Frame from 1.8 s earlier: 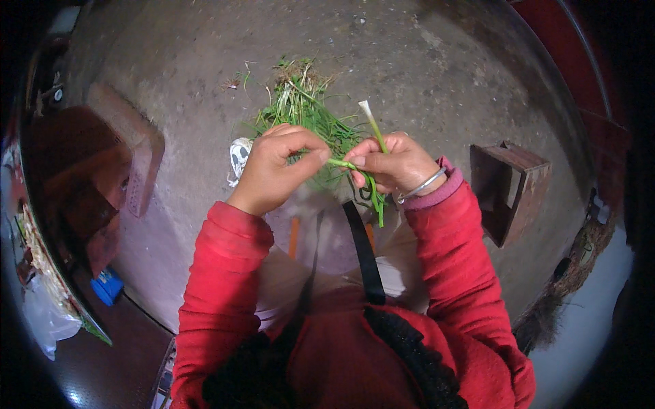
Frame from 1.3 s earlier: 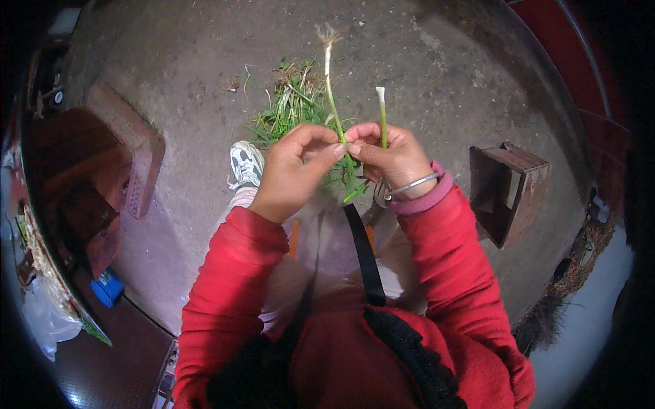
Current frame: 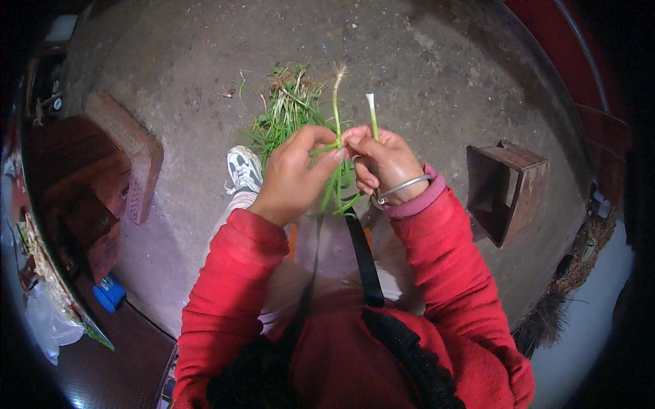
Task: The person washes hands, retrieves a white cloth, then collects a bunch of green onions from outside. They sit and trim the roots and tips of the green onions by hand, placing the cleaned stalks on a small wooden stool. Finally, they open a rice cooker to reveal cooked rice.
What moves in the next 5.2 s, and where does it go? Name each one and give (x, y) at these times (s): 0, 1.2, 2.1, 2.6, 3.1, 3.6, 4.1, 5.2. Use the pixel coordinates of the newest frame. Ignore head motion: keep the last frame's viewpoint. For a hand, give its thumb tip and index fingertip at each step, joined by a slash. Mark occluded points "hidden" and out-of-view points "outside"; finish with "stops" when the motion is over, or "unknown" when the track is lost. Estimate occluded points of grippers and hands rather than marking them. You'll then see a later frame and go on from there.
trimmed green onion: (376, 133) (370, 148) (367, 152) (383, 143) (406, 138) (387, 144) (378, 150) (392, 139)
slender green onion: (339, 143) (334, 157) (334, 170) (347, 153) (369, 149) (357, 142) (352, 155) (371, 145)
left hand: (333, 151)/(330, 143) (195, 113)/(200, 112) (169, 122)/(173, 125) (179, 112)/(173, 100) (273, 144)/(273, 124) (287, 150)/(286, 140) (304, 158)/(308, 144) (280, 157)/(287, 149)
right hand: (350, 142)/(345, 142) (350, 164)/(345, 162) (352, 175)/(346, 173) (364, 160)/(359, 157) (385, 151)/(376, 150) (369, 158)/(364, 149) (357, 159)/(353, 154) (368, 153)/(365, 147)

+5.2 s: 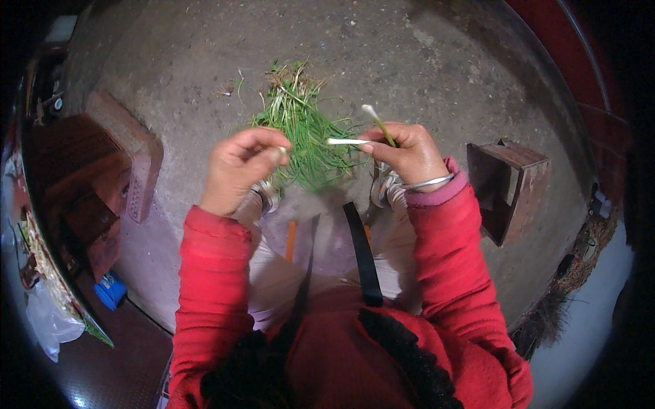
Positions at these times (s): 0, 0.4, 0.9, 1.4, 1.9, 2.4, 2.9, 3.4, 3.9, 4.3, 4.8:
trimmed green onion: (388, 136) (372, 146) (391, 121) (451, 122) (462, 127) (468, 131) (472, 131) (460, 131) (447, 134) (446, 134) (366, 156)
slender green onion: (366, 142) (351, 152) (376, 129) (408, 124) (420, 123) (428, 127) (432, 134) (455, 130) (443, 135) (441, 135) (363, 156)
thick green onion: hidden hidden hidden hidden hidden hidden hidden hidden (299, 106) (300, 97) (307, 148)
left hand: (274, 155)/(282, 147) (312, 157)/(310, 139) (334, 141)/(347, 124) (301, 164)/(311, 161) (271, 167)/(287, 162) (256, 178)/(272, 175) (244, 168)/(256, 167) (212, 125)/(211, 109) (299, 114)/(296, 100) (290, 85)/(285, 77) (289, 137)/(272, 115)
right hand: (363, 151)/(361, 144) (351, 158)/(348, 150) (376, 125)/(368, 138) (463, 91)/(447, 98) (486, 99)/(471, 103) (498, 108)/(485, 107) (500, 112)/(492, 113) (470, 98)/(450, 94) (431, 121)/(415, 119) (424, 121)/(408, 122) (332, 168)/(328, 156)

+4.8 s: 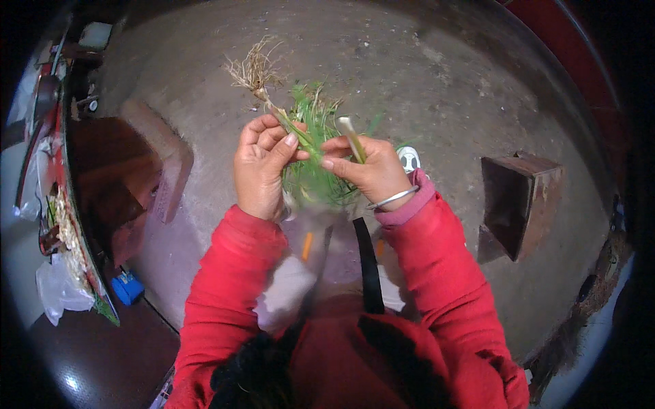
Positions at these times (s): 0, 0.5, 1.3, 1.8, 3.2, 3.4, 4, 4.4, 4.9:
trimmed green onion: (359, 153) (364, 137) (362, 141) (371, 145) (389, 125) (384, 131) (373, 144) (380, 145) (373, 153)
slender green onion: (356, 153) (361, 137) (359, 141) (367, 146) (385, 126) (381, 132) (371, 144) (376, 146) (370, 153)
thick green onion: (307, 145) (327, 139) (324, 143) (330, 149) (351, 129) (348, 132) (336, 138) (340, 149) (332, 159)
left hand: (291, 135)/(280, 119) (309, 141)/(306, 118) (277, 123)/(288, 123) (227, 120)/(236, 117) (206, 120)/(205, 109) (236, 112)/(236, 103) (331, 144)/(325, 139) (274, 114)/(277, 115) (226, 112)/(230, 111)
right hand: (328, 163)/(327, 154) (334, 143)/(328, 137) (335, 146)/(329, 155) (342, 152)/(339, 161) (365, 126)/(345, 129) (359, 133)/(341, 123) (343, 150)/(339, 133) (350, 157)/(338, 148) (346, 165)/(335, 161)

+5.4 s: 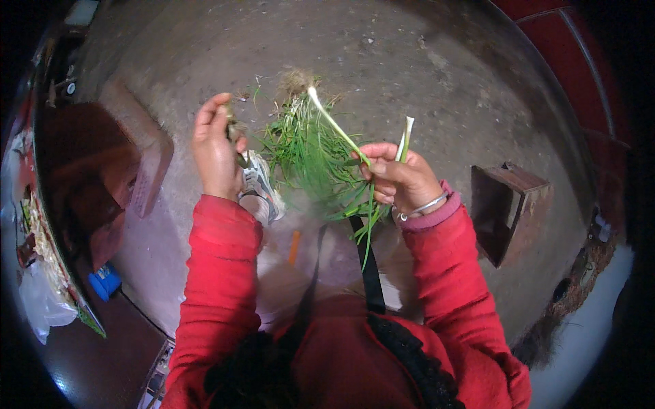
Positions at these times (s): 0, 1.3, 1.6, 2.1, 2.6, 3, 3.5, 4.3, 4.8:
trimmed green onion: (403, 155) (394, 164) (394, 165) (410, 160) (434, 153) (435, 154) (442, 149) (430, 153) (446, 153)
slender green onion: (399, 155) (391, 164) (391, 165) (407, 160) (431, 153) (432, 154) (439, 150) (428, 151) (443, 151)
thick green onion: (363, 158) (357, 167) (354, 170) (373, 165) (389, 163) (389, 164) (400, 150) (417, 141) (424, 144)
left hand: (220, 106)/(227, 98) (270, 111)/(278, 110) (239, 107)/(245, 108) (240, 113)/(239, 102) (312, 174)/(317, 160) (310, 173)/(317, 165) (249, 151)/(260, 140) (331, 155)/(340, 147) (313, 158)/(329, 153)
right hand: (376, 165)/(359, 154) (366, 175)/(358, 170) (365, 178)/(358, 172) (385, 172)/(374, 166) (408, 168)/(394, 163) (409, 167)/(396, 163) (414, 159)/(404, 149) (430, 119)/(413, 135) (464, 114)/(451, 120)

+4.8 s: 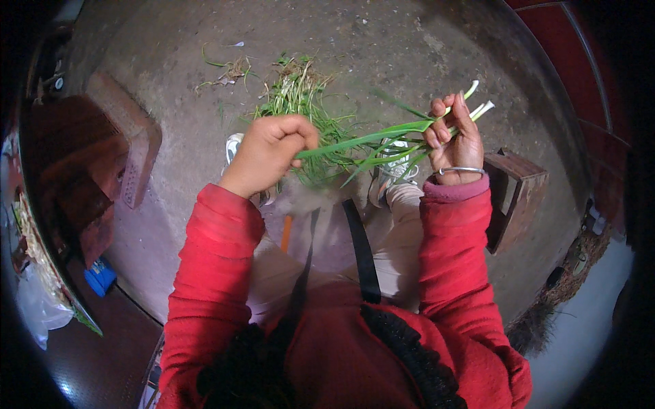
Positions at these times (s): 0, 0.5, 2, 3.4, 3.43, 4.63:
trimmed green onion: (445, 136) (466, 146) (466, 132) (465, 143) (463, 142) (458, 246)
slender green onion: (442, 134) (463, 144) (463, 130) (460, 141) (458, 140) (455, 245)
thick green onion: (423, 126) (462, 124) (439, 119) (448, 137) (446, 136) (443, 219)
left hand: (304, 140)/(321, 135) (261, 164)/(274, 162) (311, 133)/(313, 129) (292, 164)/(304, 171) (288, 165)/(299, 169) (397, 235)/(397, 222)
right hand: (464, 96)/(450, 102) (503, 112)/(496, 113) (499, 107)/(480, 110) (498, 114)/(494, 116) (499, 115)/(495, 121) (439, 220)/(426, 203)

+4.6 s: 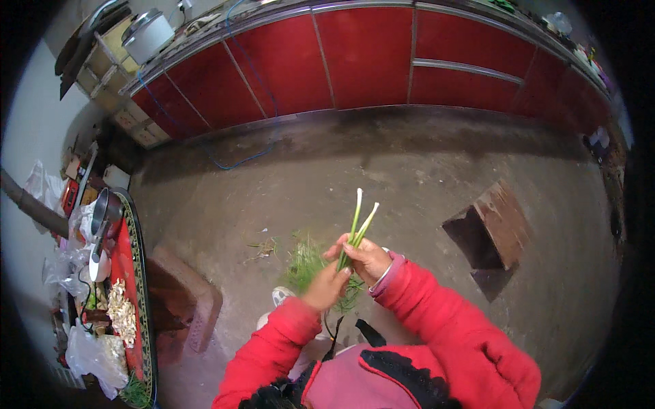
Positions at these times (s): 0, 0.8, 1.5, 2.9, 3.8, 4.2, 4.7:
trimmed green onion: (353, 245) (530, 229) (499, 230) (504, 233) stops
slender green onion: (351, 245) (529, 227) (500, 229) (504, 233) stops
thick green onion: (348, 243) (529, 223) (497, 230) (504, 233) stops
green onion with roots: hidden hidden hidden (315, 268) (304, 259) (309, 266) (314, 258)
left hand: (349, 271)/(351, 268) (382, 280)/(382, 261) (366, 296)/(362, 291) (319, 280)/(324, 271) (304, 256)/(301, 253) (304, 260)/(304, 259) (308, 263)/(309, 262)
right hand: (346, 244)/(340, 243) (521, 218)/(517, 216) (499, 236)/(502, 231) (327, 278)/(322, 274) (327, 260)/(326, 256) (318, 273)/(317, 269) (320, 258)/(317, 259)

